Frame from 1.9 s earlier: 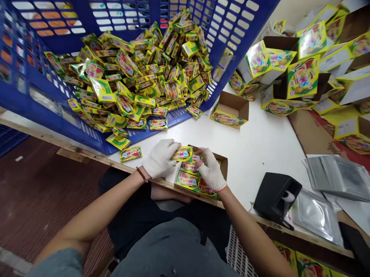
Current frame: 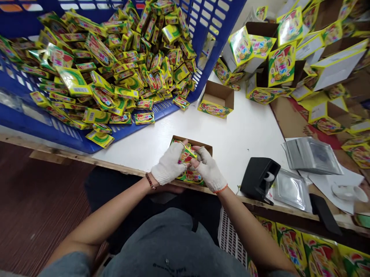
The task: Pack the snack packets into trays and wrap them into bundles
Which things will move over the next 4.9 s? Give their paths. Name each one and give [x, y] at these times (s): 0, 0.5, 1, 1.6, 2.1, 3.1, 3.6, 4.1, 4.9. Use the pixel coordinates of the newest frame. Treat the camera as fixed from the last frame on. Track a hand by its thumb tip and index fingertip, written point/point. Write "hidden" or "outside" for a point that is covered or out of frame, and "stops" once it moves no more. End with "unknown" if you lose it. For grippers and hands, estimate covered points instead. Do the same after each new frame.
yellow-green snack packet: [188, 155] [200, 155] [197, 152] [197, 152] hidden hidden hidden hidden hidden
yellow-green snack packet: [144, 118] [144, 118] [144, 118] [159, 124] [196, 160] [197, 161] [197, 161] hidden hidden
left hand: [187, 162]/[187, 142] [183, 158]/[183, 149] [171, 165]/[172, 152] [155, 132]/[155, 123] [170, 153]/[169, 138] [189, 152]/[195, 142] [190, 155]/[191, 152] [206, 172]/[208, 156] [205, 174]/[207, 156]
right hand: [192, 159]/[191, 150] [201, 152]/[196, 152] [194, 176]/[193, 169] [197, 161]/[192, 159] [201, 159]/[197, 155] [201, 143]/[202, 139] [207, 151]/[202, 151] [210, 148]/[204, 145] [211, 148]/[205, 146]

